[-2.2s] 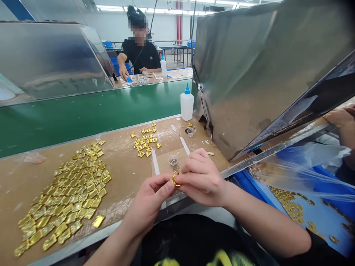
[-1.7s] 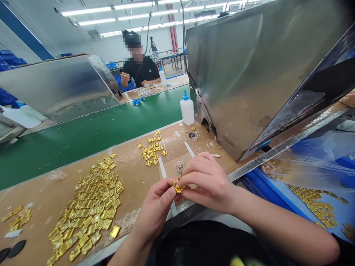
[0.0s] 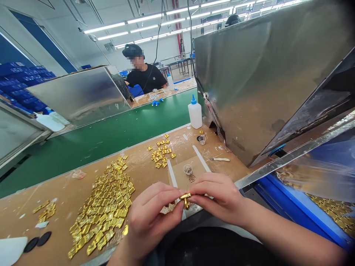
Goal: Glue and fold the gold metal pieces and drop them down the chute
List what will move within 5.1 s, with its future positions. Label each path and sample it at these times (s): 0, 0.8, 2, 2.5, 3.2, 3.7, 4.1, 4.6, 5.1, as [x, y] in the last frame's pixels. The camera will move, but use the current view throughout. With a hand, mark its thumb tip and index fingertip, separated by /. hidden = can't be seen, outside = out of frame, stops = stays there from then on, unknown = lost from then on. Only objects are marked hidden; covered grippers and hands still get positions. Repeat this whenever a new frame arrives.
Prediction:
gold metal assembly: [186, 199] [158, 169] hidden hidden hidden hidden hidden hidden hidden
square gold metal plate: hidden hidden [163, 168] [175, 155] [179, 159] stops
thin white glue applicator stick: [189, 167] [189, 167] [184, 170] [182, 164] [183, 161] [174, 152] [173, 153] [174, 154] [181, 163]
left hand: [180, 204]/[188, 195] [151, 170]/[151, 169] [167, 171]/[162, 170] [178, 156]/[174, 155] [182, 160]/[182, 156] [180, 158]/[181, 154] stops
right hand: [189, 201]/[186, 198] [191, 152]/[193, 158] [186, 165]/[194, 167] [185, 162]/[195, 160] [186, 158]/[196, 158] [181, 148]/[192, 154] [180, 149]/[191, 154] [180, 151]/[191, 154] [188, 162]/[195, 160]

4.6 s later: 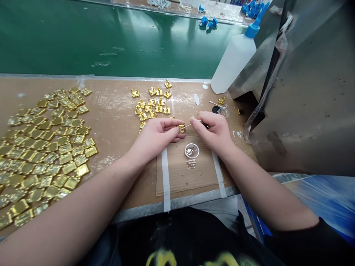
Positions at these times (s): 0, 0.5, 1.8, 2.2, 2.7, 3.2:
thin white glue applicator stick: [188, 126] [194, 147] [188, 127] stops
right hand: [191, 120]/[206, 132] [196, 142]/[212, 145] [190, 120]/[205, 131] [190, 118]/[207, 130] [190, 121]/[205, 132] [193, 120]/[209, 132]

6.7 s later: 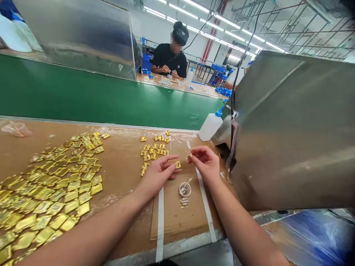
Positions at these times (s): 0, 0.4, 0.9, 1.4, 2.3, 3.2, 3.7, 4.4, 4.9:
square gold metal plate: [177, 165] [179, 163] [180, 162] [179, 161] [177, 157] [179, 166] [178, 162] stops
small gold metal fitting: [189, 157] [189, 162] [190, 166] [186, 161] [181, 162] [184, 165] hidden hidden [186, 157]
left hand: [181, 163]/[178, 158] [179, 162]/[179, 155] [180, 163]/[179, 155] [179, 161]/[178, 154] [177, 158]/[177, 153] [181, 163]/[181, 166] [177, 159]/[175, 164] stops
right hand: [189, 157]/[191, 153] [190, 163]/[195, 166] [190, 166]/[193, 167] [188, 161]/[188, 160] [178, 162]/[176, 163] [183, 167]/[182, 169] [189, 152]/[186, 156] [185, 157]/[185, 162] [186, 156]/[188, 157]

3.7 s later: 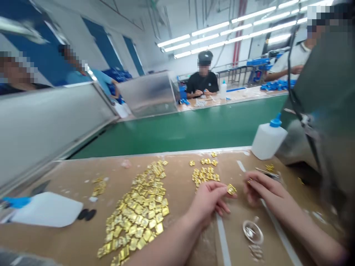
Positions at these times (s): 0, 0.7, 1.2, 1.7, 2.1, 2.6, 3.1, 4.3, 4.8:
small gold metal fitting: hidden hidden [241, 183] [245, 179] [249, 175] [248, 172] [230, 183] [227, 183] [232, 184]
right hand: [244, 178]/[240, 181] [240, 185]/[242, 190] [241, 183]/[244, 183] [242, 182]/[242, 186] [247, 177]/[247, 181] [253, 173]/[248, 173] [234, 193]/[226, 185] [238, 189]/[222, 185] [241, 194]/[231, 190]

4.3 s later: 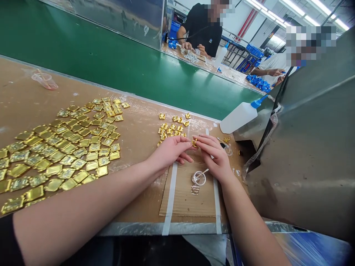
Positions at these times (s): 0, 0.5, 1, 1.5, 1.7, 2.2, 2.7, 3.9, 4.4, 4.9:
square gold metal plate: [195, 144] [200, 146] [201, 149] [197, 148] [194, 146] [193, 144] [192, 145] [189, 147] [191, 148] [199, 144]
small gold metal fitting: [195, 142] [201, 144] [203, 147] [197, 146] [195, 144] [194, 143] [193, 144] [190, 145] [192, 146] [201, 143]
left hand: [194, 143]/[194, 145] [199, 148]/[198, 145] [199, 153]/[203, 147] [195, 150]/[199, 146] [194, 149]/[197, 145] [195, 149]/[201, 145] [194, 149]/[199, 145] [197, 150]/[195, 141] [199, 151]/[195, 142] [195, 154]/[204, 138]
right hand: [203, 149]/[192, 143] [205, 153]/[200, 147] [204, 151]/[202, 151] [200, 149]/[197, 153] [200, 148]/[197, 153] [206, 150]/[197, 153] [206, 150]/[197, 153] [199, 157]/[200, 147] [200, 156]/[200, 147] [209, 148]/[201, 144]

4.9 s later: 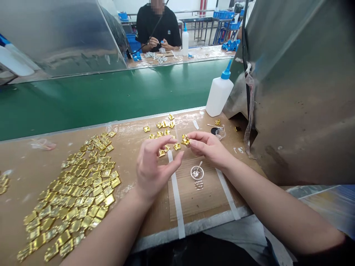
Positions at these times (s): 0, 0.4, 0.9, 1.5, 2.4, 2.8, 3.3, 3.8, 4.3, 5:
square gold metal plate: [185, 140] [181, 150] [182, 149] [165, 143] [146, 136] stops
small gold metal fitting: [186, 139] [182, 148] [182, 148] [165, 142] [146, 135] stops
thin white glue applicator stick: [199, 167] [199, 167] [199, 167] [199, 167] [199, 167] [198, 169] [197, 168] [196, 167] [198, 150] [193, 149]
square gold metal plate: [112, 134] [112, 134] [112, 134] [112, 134] [111, 134] [110, 134] [115, 125] [184, 144] [189, 153] [189, 154]
left hand: [179, 154]/[172, 138] [179, 152]/[176, 139] [180, 153]/[177, 149] [145, 137]/[141, 136] [133, 136]/[136, 134] [115, 132]/[108, 137] [122, 128]/[117, 130] [188, 147]/[189, 144] [195, 157]/[194, 150] [196, 158]/[194, 150]
right hand: [187, 143]/[183, 141] [182, 152]/[180, 149] [183, 153]/[180, 149] [197, 130]/[194, 138] [198, 163]/[214, 163] [197, 168]/[211, 167] [200, 168]/[210, 168] [201, 169]/[212, 167] [202, 142]/[215, 148] [197, 142]/[209, 148]

